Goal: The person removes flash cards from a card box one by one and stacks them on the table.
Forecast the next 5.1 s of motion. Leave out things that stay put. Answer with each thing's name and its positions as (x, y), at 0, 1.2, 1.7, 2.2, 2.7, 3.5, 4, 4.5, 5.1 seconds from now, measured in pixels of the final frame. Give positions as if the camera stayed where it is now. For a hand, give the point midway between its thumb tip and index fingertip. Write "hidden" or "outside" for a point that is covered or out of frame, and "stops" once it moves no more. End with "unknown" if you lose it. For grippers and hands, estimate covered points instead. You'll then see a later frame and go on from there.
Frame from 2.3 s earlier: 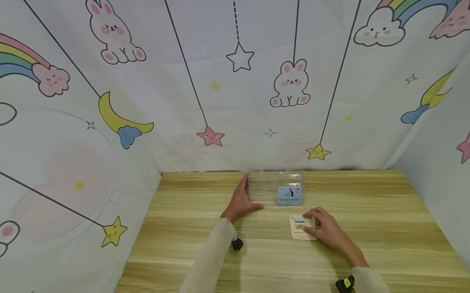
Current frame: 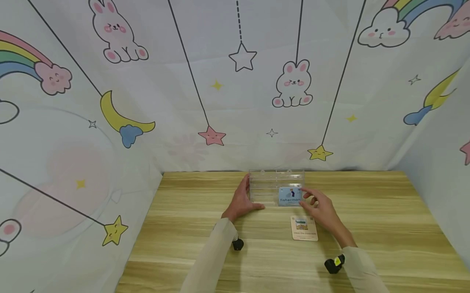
blue fisherman flash card: (291, 195) (290, 193) (291, 192) (296, 196) (303, 205) (305, 221) (304, 226) stops
right hand: (295, 194) (292, 195) (290, 191) (294, 192) (300, 198) (301, 212) (300, 218) stops

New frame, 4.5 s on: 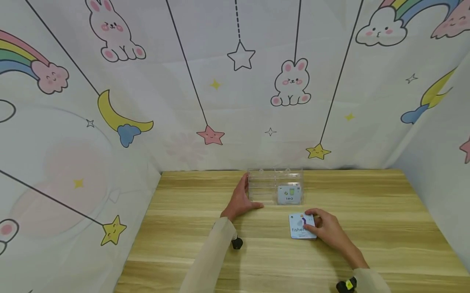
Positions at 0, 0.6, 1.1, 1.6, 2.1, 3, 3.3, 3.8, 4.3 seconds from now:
right hand: (299, 218) (299, 219) (299, 220) (299, 214) (295, 197) (294, 194) (294, 194) (294, 195) (291, 198)

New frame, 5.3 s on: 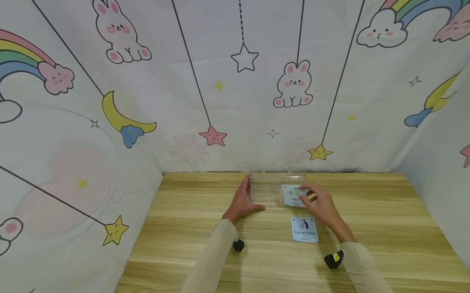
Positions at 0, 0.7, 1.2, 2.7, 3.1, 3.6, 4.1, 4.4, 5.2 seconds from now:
blue tea flash card: (295, 195) (302, 203) (304, 215) (304, 228) stops
right hand: (294, 192) (300, 196) (302, 208) (302, 222) (302, 222) (301, 221) (299, 201) (296, 194) (295, 194)

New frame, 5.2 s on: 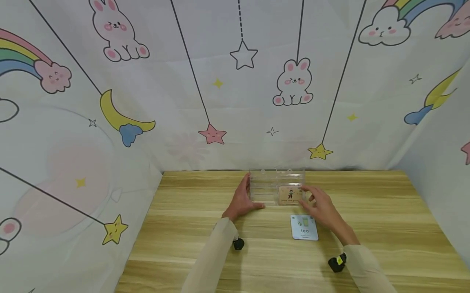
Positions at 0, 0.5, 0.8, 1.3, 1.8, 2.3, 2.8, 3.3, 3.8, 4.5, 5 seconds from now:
orange play-the-guitar flash card: (291, 195) (291, 195) (291, 195) (291, 193) (296, 194) (299, 197) (303, 208) (305, 221) (306, 222) (304, 226) (303, 229)
right hand: (294, 193) (292, 196) (291, 195) (291, 191) (293, 189) (296, 192) (299, 202) (302, 213) (302, 215) (300, 219) (300, 222)

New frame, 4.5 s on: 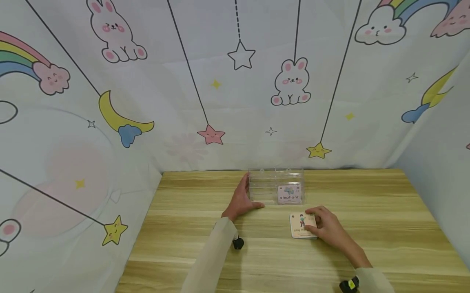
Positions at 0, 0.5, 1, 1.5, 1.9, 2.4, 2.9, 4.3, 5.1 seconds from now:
pink elephant flash card: (290, 194) (290, 194) (290, 194) (290, 194) (290, 194) (288, 197) (287, 199) (300, 205) (304, 220)
right hand: (299, 218) (299, 221) (298, 222) (298, 210) (295, 200) (289, 198) (287, 199) (296, 199) (300, 212)

